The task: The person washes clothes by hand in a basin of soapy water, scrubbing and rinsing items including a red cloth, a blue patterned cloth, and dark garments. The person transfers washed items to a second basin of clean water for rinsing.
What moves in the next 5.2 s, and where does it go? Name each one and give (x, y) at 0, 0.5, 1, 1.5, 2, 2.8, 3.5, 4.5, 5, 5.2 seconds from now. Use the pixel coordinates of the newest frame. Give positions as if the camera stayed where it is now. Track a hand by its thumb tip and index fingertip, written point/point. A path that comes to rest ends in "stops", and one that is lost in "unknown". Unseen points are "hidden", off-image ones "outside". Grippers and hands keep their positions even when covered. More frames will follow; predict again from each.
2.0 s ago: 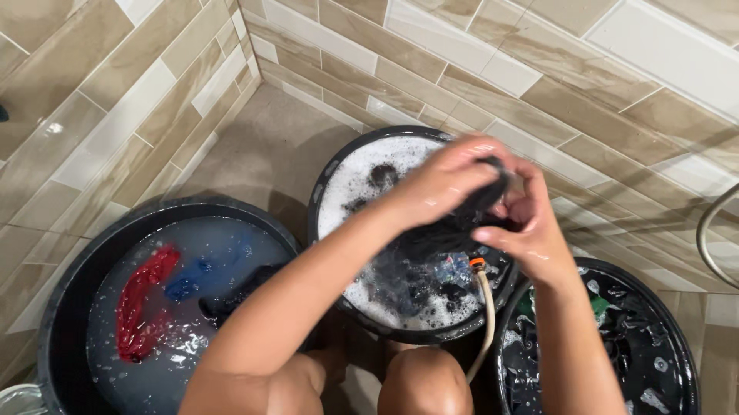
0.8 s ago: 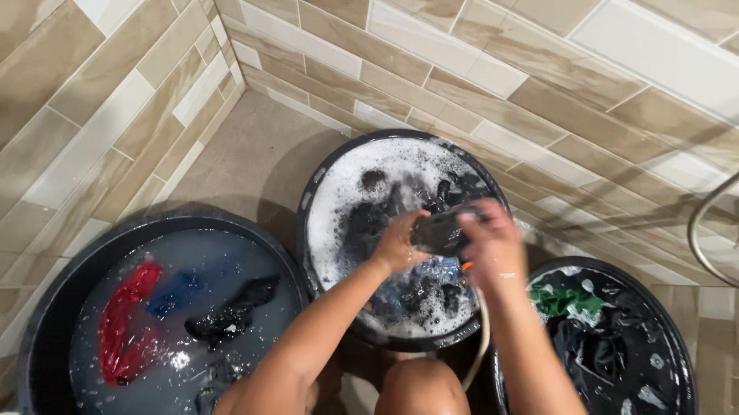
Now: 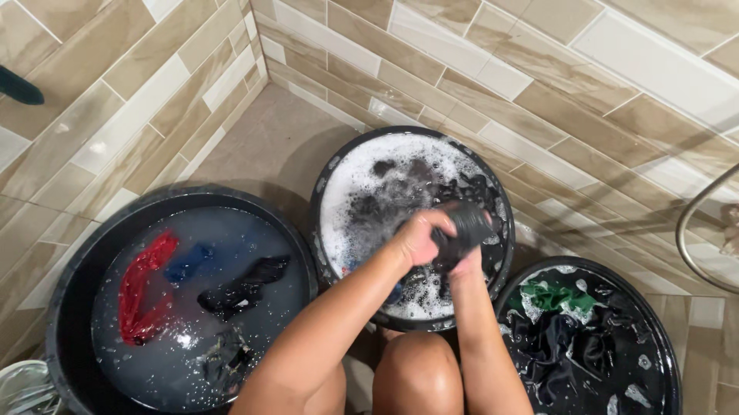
dark gray cloth: (462, 233) (445, 222) (440, 222) (414, 259) (372, 237) (297, 240) (227, 242) stops
dark brown cloth: hidden hidden hidden hidden hidden (403, 227) (453, 236) (394, 263) (447, 232) (423, 223)
left hand: (447, 217)/(467, 205) (442, 188)/(450, 164) (431, 181)/(438, 184) (440, 239)/(447, 241) (384, 200)/(385, 199) (316, 211)/(320, 199) (399, 236)/(395, 216) (383, 270)/(378, 256) (413, 221)/(399, 207) (384, 198)/(381, 192)
right hand: (477, 214)/(457, 205) (481, 231)/(453, 218) (471, 214)/(470, 214) (390, 296)/(381, 284) (369, 267)/(358, 254) (380, 250)/(386, 240) (542, 202)/(543, 216) (399, 258)/(400, 246) (475, 221)/(477, 208) (494, 211)/(500, 195)

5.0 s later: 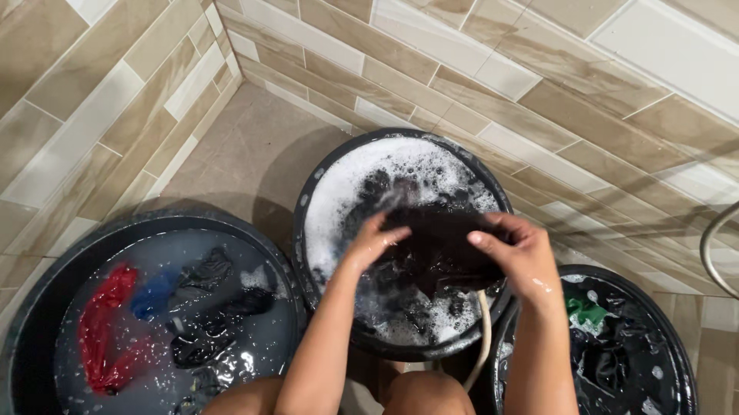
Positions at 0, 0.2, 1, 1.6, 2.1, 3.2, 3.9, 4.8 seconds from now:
dark brown cloth: (442, 246) (416, 235) (380, 247) (488, 231) (418, 249) (433, 237) (427, 231) (388, 240)
left hand: (405, 233)/(390, 217) (373, 210)/(371, 202) (360, 252)/(357, 240) (441, 259)/(435, 221) (363, 217)/(372, 210) (411, 228)/(407, 192) (400, 214)/(400, 205) (368, 250)/(366, 233)
right hand: (471, 239)/(473, 224) (491, 220)/(496, 202) (390, 279)/(386, 253) (547, 206)/(557, 206) (461, 230)/(471, 226) (477, 261)/(489, 255) (477, 231)/(482, 212) (405, 262)/(405, 237)

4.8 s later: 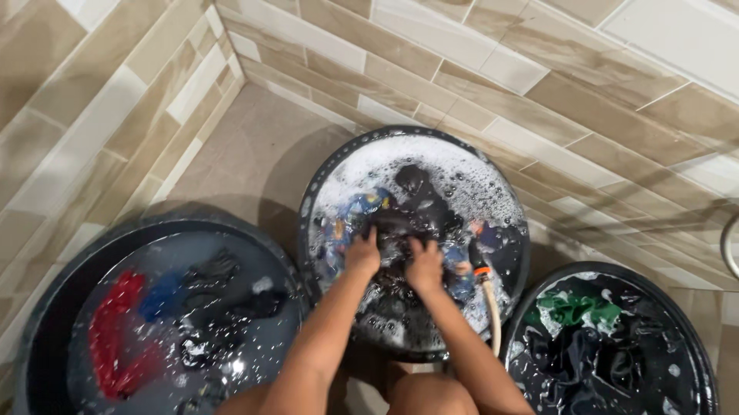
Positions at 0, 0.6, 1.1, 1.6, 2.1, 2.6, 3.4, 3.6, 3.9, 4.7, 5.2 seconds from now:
dark brown cloth: (395, 242) (400, 250) (488, 244) (404, 260) (399, 280) (554, 253) (490, 267) (472, 258) (436, 251) (398, 270) (454, 259)
left hand: (375, 252)/(373, 235) (357, 214)/(370, 213) (501, 189)/(509, 168) (386, 264)/(396, 230) (394, 274)/(383, 259) (466, 259)/(457, 212) (454, 238)/(483, 224) (413, 196)/(431, 207) (440, 205)/(435, 207) (368, 236)/(376, 239) (467, 258)/(472, 244)
right hand: (412, 264)/(411, 238) (450, 252)/(453, 244) (480, 265)/(559, 180) (417, 264)/(413, 239) (414, 254)/(414, 242) (668, 257)/(660, 219) (534, 247)/(500, 226) (561, 242)/(517, 239) (426, 308)/(434, 297) (419, 283)/(418, 253) (473, 258)/(443, 247)

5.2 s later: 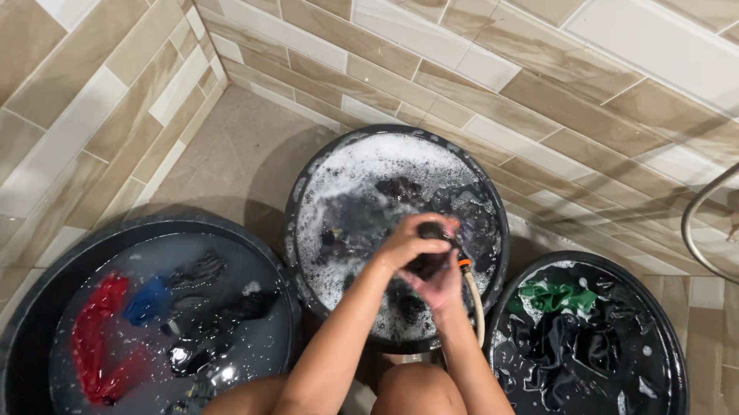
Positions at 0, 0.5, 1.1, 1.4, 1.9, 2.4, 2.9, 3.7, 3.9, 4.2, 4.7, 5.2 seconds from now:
dark brown cloth: (432, 248) (454, 232) (404, 274) (381, 263) (188, 252) (213, 276) stops
blue patterned cloth: hidden hidden hidden hidden hidden hidden (466, 225) (377, 242) (394, 266) (435, 238) (405, 261) (383, 245)
left hand: (443, 246)/(447, 233) (437, 195)/(437, 197) (429, 244)/(423, 245) (401, 228)/(395, 229) (260, 235)/(251, 235) (328, 241)/(345, 226) (372, 243)/(376, 206) (375, 254)/(368, 245) (382, 257)/(384, 251) (413, 214)/(418, 208) (424, 231)/(418, 182) (377, 268)/(372, 243)
right hand: (451, 248)/(423, 240) (492, 217)/(504, 224) (371, 315)/(364, 305) (360, 291)/(352, 286) (396, 238)/(402, 207) (361, 270)/(356, 264) (526, 201)/(532, 195) (384, 261)/(387, 250) (393, 251)/(392, 245) (479, 229)/(477, 212) (425, 241)/(418, 208) (388, 263)/(385, 250)

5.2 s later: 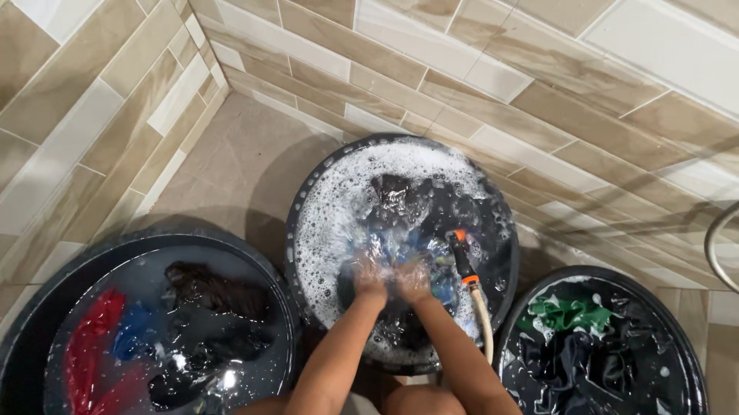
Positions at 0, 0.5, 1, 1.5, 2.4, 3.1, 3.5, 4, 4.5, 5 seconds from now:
blue patterned cloth: (390, 256) (440, 277) (474, 322) (444, 269) (445, 294) (410, 315) (345, 282) (209, 293) (204, 279) (204, 279)
blue patterned cloth: hidden hidden hidden hidden hidden (438, 266) (438, 266) (436, 281) (448, 287) (423, 255)
left hand: (384, 280)/(379, 253) (436, 278)/(427, 246) (419, 255)/(429, 226) (415, 233)/(444, 218) (425, 218)/(427, 225) (430, 274)/(428, 271) (361, 223)/(357, 224) (276, 245)/(283, 228) (406, 294)/(413, 263) (384, 238)/(376, 226)
right hand: (396, 275)/(393, 261) (450, 249)/(459, 241) (566, 296)/(591, 291) (467, 242)/(455, 233) (479, 250)/(486, 250) (368, 331)/(359, 325) (374, 286)/(371, 273) (399, 280)/(398, 268) (494, 276)/(496, 267) (476, 246)/(475, 236)

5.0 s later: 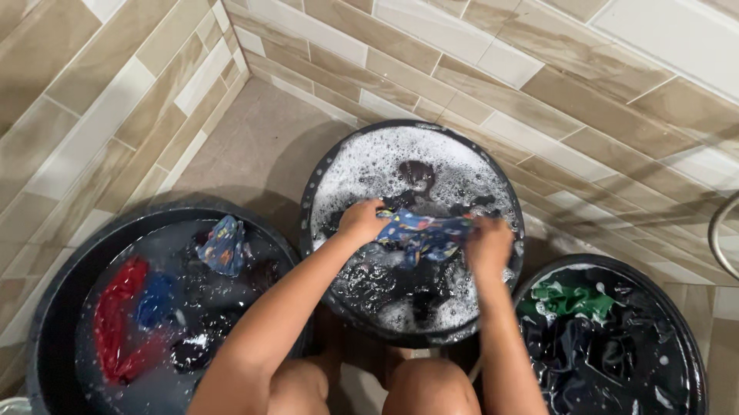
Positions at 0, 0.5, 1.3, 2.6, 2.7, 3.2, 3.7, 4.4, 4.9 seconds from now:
blue patterned cloth: (425, 234) (397, 249) (478, 214) (515, 264) (453, 254) (442, 225) (440, 249) (416, 275) (400, 263)
left hand: (389, 220)/(382, 209) (374, 249)/(376, 237) (424, 228)/(424, 214) (397, 238)/(407, 209) (402, 230)/(424, 201) (412, 183)/(432, 181) (462, 232)/(458, 221) (455, 247)/(465, 248) (414, 239)/(409, 234)
right hand: (477, 229)/(476, 219) (388, 271)/(388, 246) (514, 203)/(550, 180) (640, 274)/(618, 256) (543, 255)/(526, 253) (474, 220)/(457, 210) (467, 227)/(426, 228) (389, 312)/(384, 298) (374, 285)/(359, 275)

